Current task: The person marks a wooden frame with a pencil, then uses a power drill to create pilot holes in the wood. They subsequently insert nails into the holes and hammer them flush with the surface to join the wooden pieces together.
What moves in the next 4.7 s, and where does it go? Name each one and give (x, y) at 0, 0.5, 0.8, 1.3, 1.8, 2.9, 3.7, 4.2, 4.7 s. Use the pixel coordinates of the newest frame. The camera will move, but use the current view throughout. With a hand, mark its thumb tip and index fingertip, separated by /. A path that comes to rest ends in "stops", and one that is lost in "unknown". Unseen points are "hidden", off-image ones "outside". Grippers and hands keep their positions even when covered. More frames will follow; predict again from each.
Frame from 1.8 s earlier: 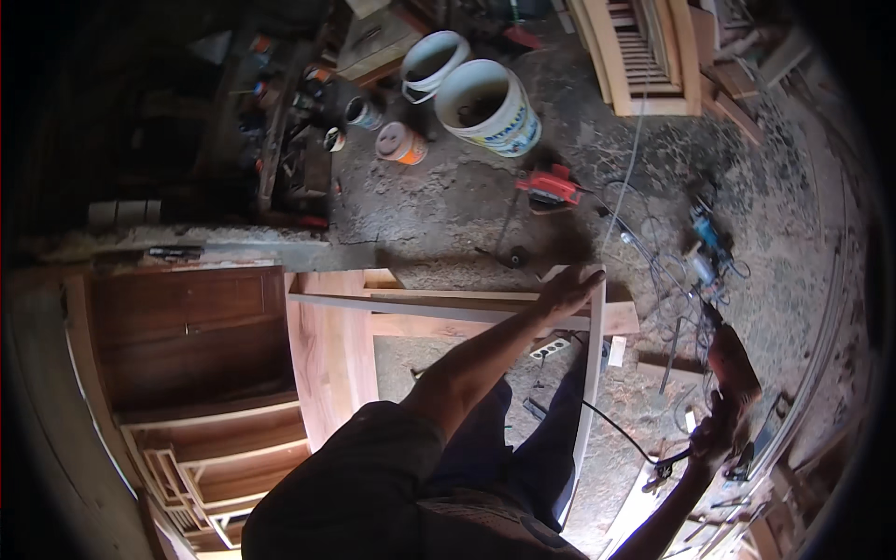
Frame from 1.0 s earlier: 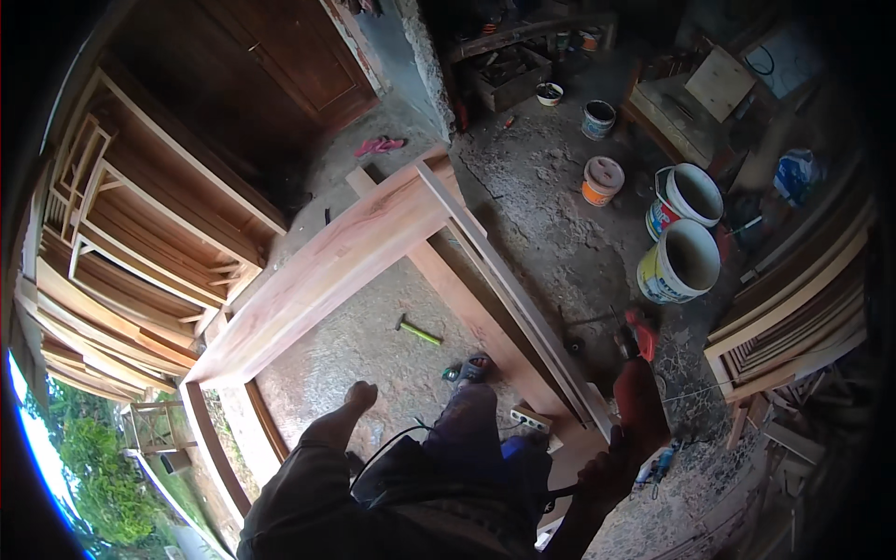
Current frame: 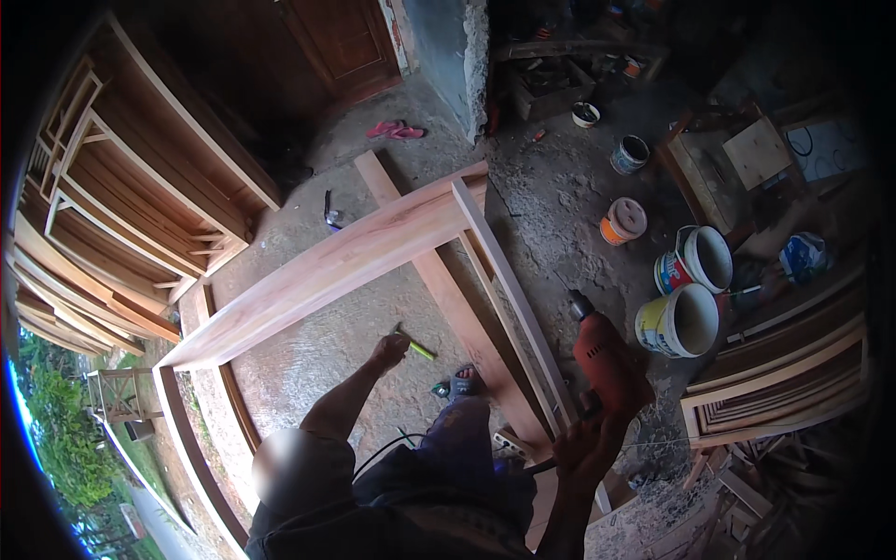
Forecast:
orange corded power drill: (609, 364) (600, 336) (582, 302) (525, 236) (576, 223) (551, 204) (550, 199) (569, 165) (535, 135)
left hand: (405, 343)/(404, 351) (398, 354)/(398, 360) (373, 384)/(375, 388) (418, 367)/(425, 370) (407, 208)/(394, 211) (430, 200)/(419, 205) (433, 199)/(420, 202) (429, 197)/(412, 201) (466, 191)/(454, 212)
right hand: (617, 416)/(600, 401) (605, 385)/(582, 369) (590, 351)/(572, 340) (547, 266)/(555, 253) (585, 232)/(586, 238) (558, 201)/(565, 212) (558, 196)/(564, 203) (590, 164)/(590, 184) (556, 132)/(551, 146)

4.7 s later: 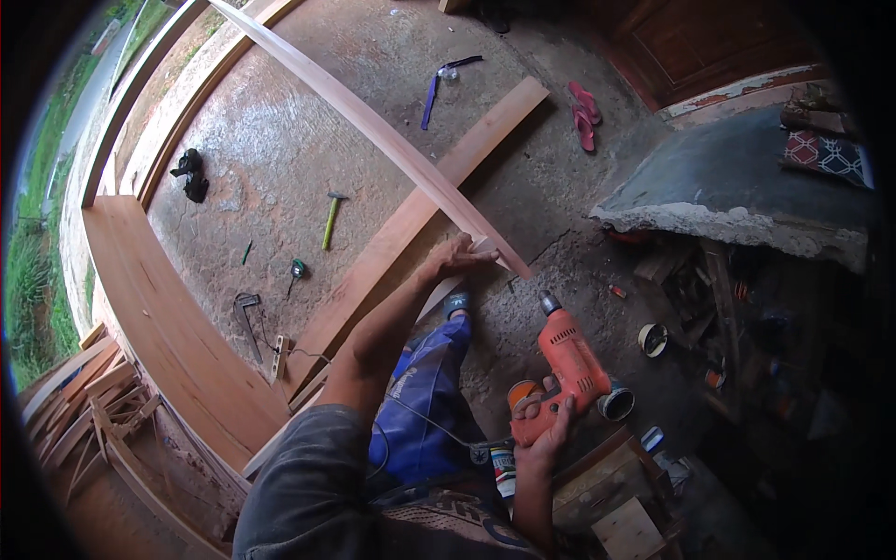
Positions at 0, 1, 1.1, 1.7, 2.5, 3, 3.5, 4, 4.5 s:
orange corded power drill: (573, 360) (611, 270) (609, 246) (608, 217) (571, 189) (567, 189) (567, 187) stops
left hand: (491, 253)/(468, 237) (498, 250)/(491, 250) (493, 247)/(491, 247) (492, 249)/(487, 251) (475, 260)/(474, 262) stops
right hand: (573, 397)/(559, 381) (634, 305)/(625, 292) (641, 275)/(630, 261) (645, 232)/(633, 220) (609, 175)/(587, 179) (605, 175)/(583, 179) stops

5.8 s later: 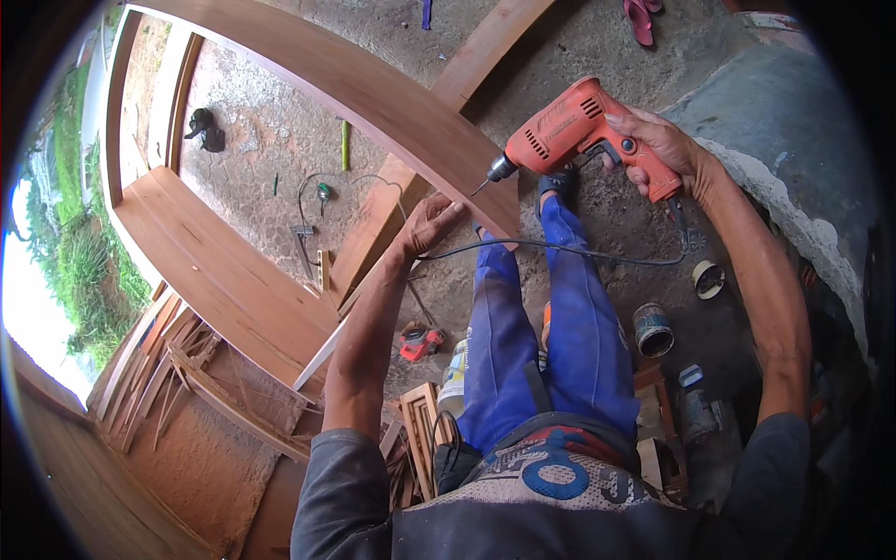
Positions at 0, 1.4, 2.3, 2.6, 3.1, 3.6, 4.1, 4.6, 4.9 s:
right hand: (614, 114)/(594, 114) (600, 117)/(583, 105) (597, 121)/(582, 113) (594, 121)/(578, 111) (593, 125)/(577, 115) (626, 106)/(601, 96) (617, 107)/(595, 103) stops

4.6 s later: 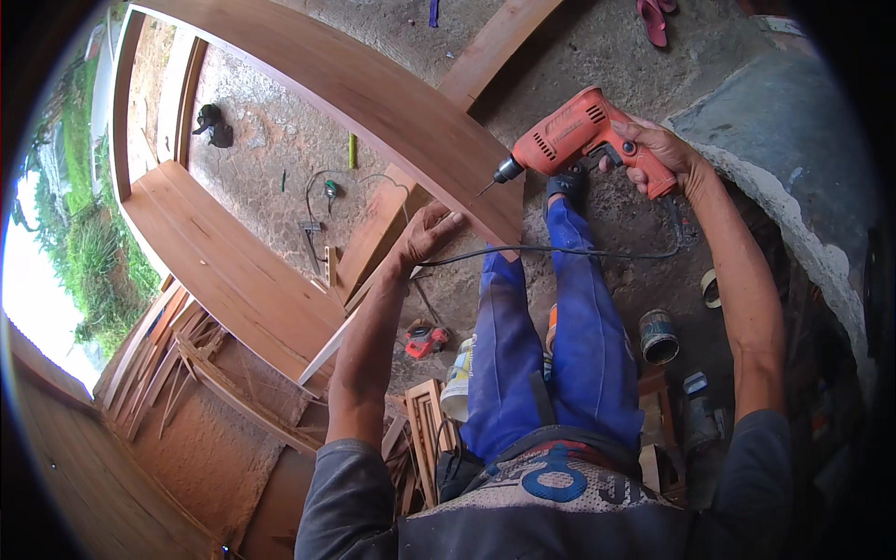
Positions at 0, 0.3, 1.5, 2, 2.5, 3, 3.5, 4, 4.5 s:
orange corded power drill: (567, 133) (565, 133) (555, 119) (554, 122) (550, 119) (551, 122) stops
right hand: (619, 121)/(598, 115) (618, 122)/(595, 113) (598, 103)/(585, 110) (600, 105)/(582, 107) (596, 104)/(580, 106) (598, 110)/(583, 110) stops

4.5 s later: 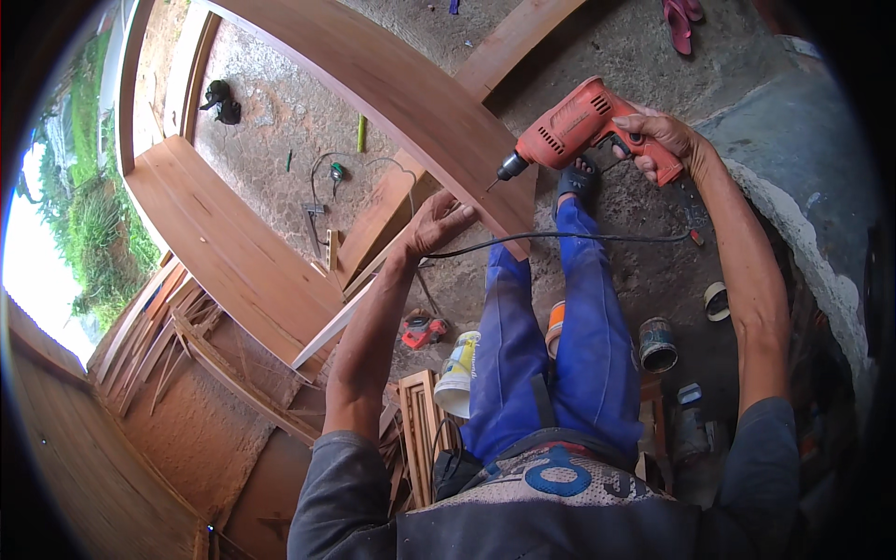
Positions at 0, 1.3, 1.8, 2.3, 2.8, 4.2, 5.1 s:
orange corded power drill: (573, 125) (570, 127) (570, 131) (663, 101) (571, 102) (96, 299) (183, 241)
right hand: (619, 117)/(601, 110) (618, 123)/(599, 113) (618, 127)/(599, 117) (706, 139)/(674, 127) (655, 217)/(609, 152) (100, 339)/(93, 347) (182, 255)/(164, 248)

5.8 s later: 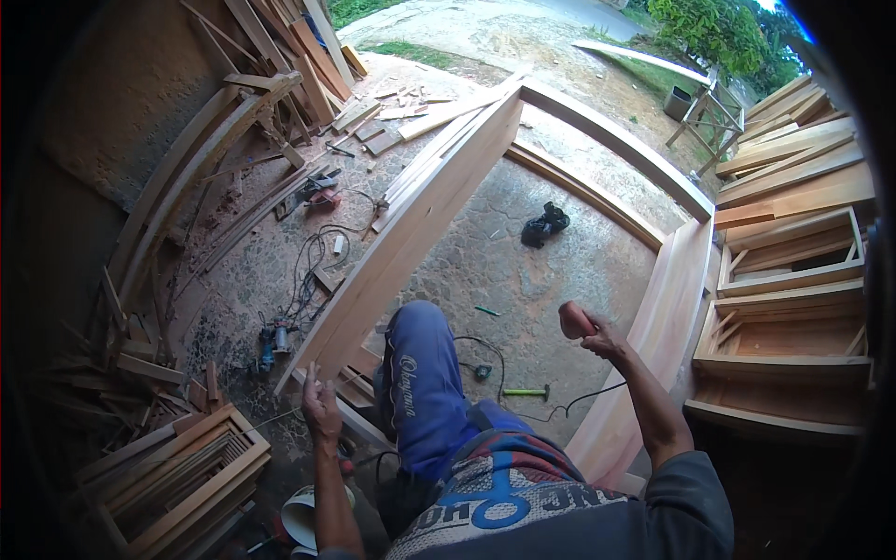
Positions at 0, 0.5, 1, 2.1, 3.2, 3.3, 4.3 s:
orange corded power drill: (575, 321) (566, 282) (577, 255) (572, 264) stops
left hand: (329, 383)/(315, 364) (420, 327)/(415, 319) (489, 282)/(479, 274) (514, 275)/(506, 274) (509, 271)/(502, 270) (509, 271)/(502, 270) (519, 279)/(511, 280)
right hand: (585, 339)/(580, 312) (573, 281)/(566, 281) (567, 267)/(563, 260) (534, 238)/(539, 238) (533, 248)/(534, 248) (533, 250)/(534, 250) (545, 253)/(545, 256)

